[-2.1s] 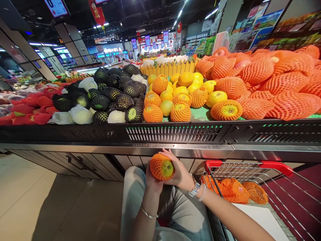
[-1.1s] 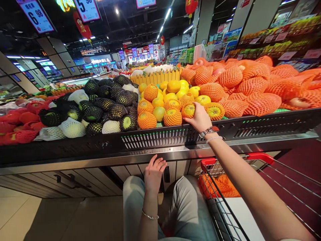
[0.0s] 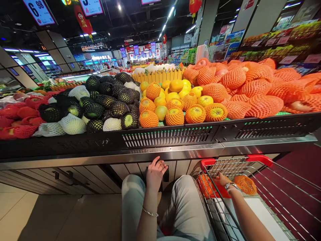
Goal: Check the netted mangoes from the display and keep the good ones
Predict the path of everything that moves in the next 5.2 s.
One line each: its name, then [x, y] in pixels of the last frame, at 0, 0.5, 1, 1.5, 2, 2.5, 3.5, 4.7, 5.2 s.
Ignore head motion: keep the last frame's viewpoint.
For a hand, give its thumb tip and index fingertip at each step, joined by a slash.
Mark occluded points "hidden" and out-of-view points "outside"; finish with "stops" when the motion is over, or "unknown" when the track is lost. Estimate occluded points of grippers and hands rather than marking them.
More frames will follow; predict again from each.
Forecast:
orange foam net with sticker: hidden [227, 188] [232, 188] [199, 161] [171, 164] [165, 165] [170, 166] hidden hidden
left hand: [153, 161]/[159, 157] [153, 161]/[158, 157] [154, 162]/[158, 158] [159, 167]/[167, 161] [157, 170]/[156, 166] [155, 168]/[154, 163] [157, 169]/[160, 167] unknown
right hand: [214, 168]/[217, 170] [225, 174]/[230, 178] [231, 177]/[235, 180] [211, 163]/[209, 156] [179, 153]/[174, 151] [173, 158]/[174, 155] [170, 171]/[160, 164] [183, 135]/[179, 135] [153, 103]/[161, 100]

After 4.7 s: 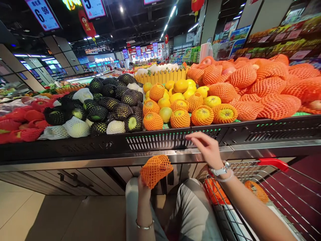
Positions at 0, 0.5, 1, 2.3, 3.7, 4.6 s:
orange foam net with sticker: hidden hidden [153, 176] [173, 175] [172, 181] [174, 189]
yellow mango: [164, 103] [164, 103] [164, 102] [196, 162] [186, 187] [184, 195]
right hand: [191, 139]/[186, 138] [158, 105]/[165, 101] [158, 107]/[165, 101] [202, 158]/[192, 156] [186, 173]/[176, 172] [188, 178]/[171, 168]

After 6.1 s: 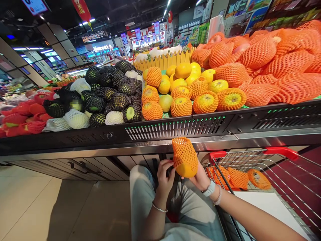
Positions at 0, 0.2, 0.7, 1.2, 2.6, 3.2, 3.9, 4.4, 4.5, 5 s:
orange foam net with sticker: [184, 154] [183, 154] [183, 155] [165, 160] [168, 169] [167, 174] [190, 179] [183, 169] [182, 169] [181, 173]
yellow mango: [186, 161] [185, 160] [186, 159] [168, 163] [168, 169] [167, 173] [189, 178] [181, 169] [180, 168] [180, 172]
left hand: [173, 169]/[173, 165] [170, 167]/[172, 166] [180, 174]/[179, 170] unknown
right hand: [189, 154]/[181, 157] [189, 154]/[180, 156] [194, 152]/[182, 152] [183, 163]/[178, 154] [183, 176]/[181, 167] [186, 178]/[181, 177] [197, 165]/[183, 161] [181, 159]/[175, 158] [180, 161]/[174, 159] [178, 165]/[176, 165]

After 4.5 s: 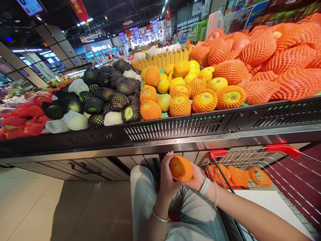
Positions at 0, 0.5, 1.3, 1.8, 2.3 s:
orange foam net with sticker: [182, 169] [181, 172] [171, 170] [173, 165] [179, 170]
yellow mango: [180, 168] [180, 172] [172, 170] [175, 165] [181, 170]
left hand: [184, 182]/[173, 155] [175, 164]/[180, 160] [166, 162]/[170, 160] [161, 161]/[170, 158] [166, 162]/[175, 159]
right hand: [180, 160]/[174, 159] [178, 165]/[176, 165] [176, 170]/[170, 160] [176, 170]/[171, 155] [183, 174]/[174, 159]

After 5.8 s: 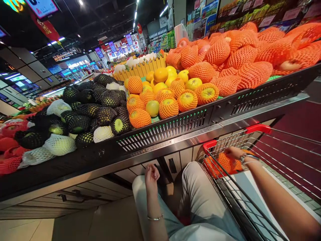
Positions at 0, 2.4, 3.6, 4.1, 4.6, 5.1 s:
orange foam net: [228, 161] [177, 168] [157, 167] [156, 166] stops
yellow mango with greenish tip: [194, 84] [194, 84] [191, 85] [191, 76] [206, 88] [182, 155]
left hand: [151, 166]/[154, 169] [166, 177]/[169, 180] [151, 174]/[147, 170] unknown
right hand: [223, 147]/[234, 150] [176, 154]/[167, 152] [183, 84]/[193, 81] [182, 86]/[197, 72] [197, 99]/[215, 74] [188, 144]/[176, 144]

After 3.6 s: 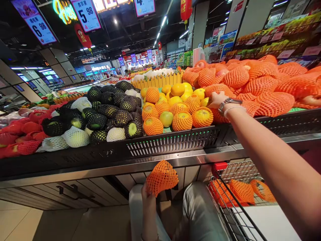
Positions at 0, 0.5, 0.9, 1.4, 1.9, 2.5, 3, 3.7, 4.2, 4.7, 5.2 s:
orange foam net: [162, 177] [161, 176] [161, 175] [160, 174] [165, 181] [172, 190] [171, 188] [165, 172] [160, 178] [173, 177] [174, 177]
yellow mango with greenish tip: [207, 102] [209, 94] [225, 108] [193, 171] [192, 186] [191, 192] [185, 191] [174, 187] [164, 191] [177, 187] [179, 184]
right hand: [200, 100]/[210, 99] [199, 102]/[216, 91] [216, 117]/[237, 97] [201, 160]/[186, 158] [189, 173]/[178, 161] [186, 178]/[173, 164] [180, 173]/[173, 178] [187, 179]/[175, 170] [184, 201]/[179, 199] [178, 198]/[179, 173] [177, 194]/[179, 174]

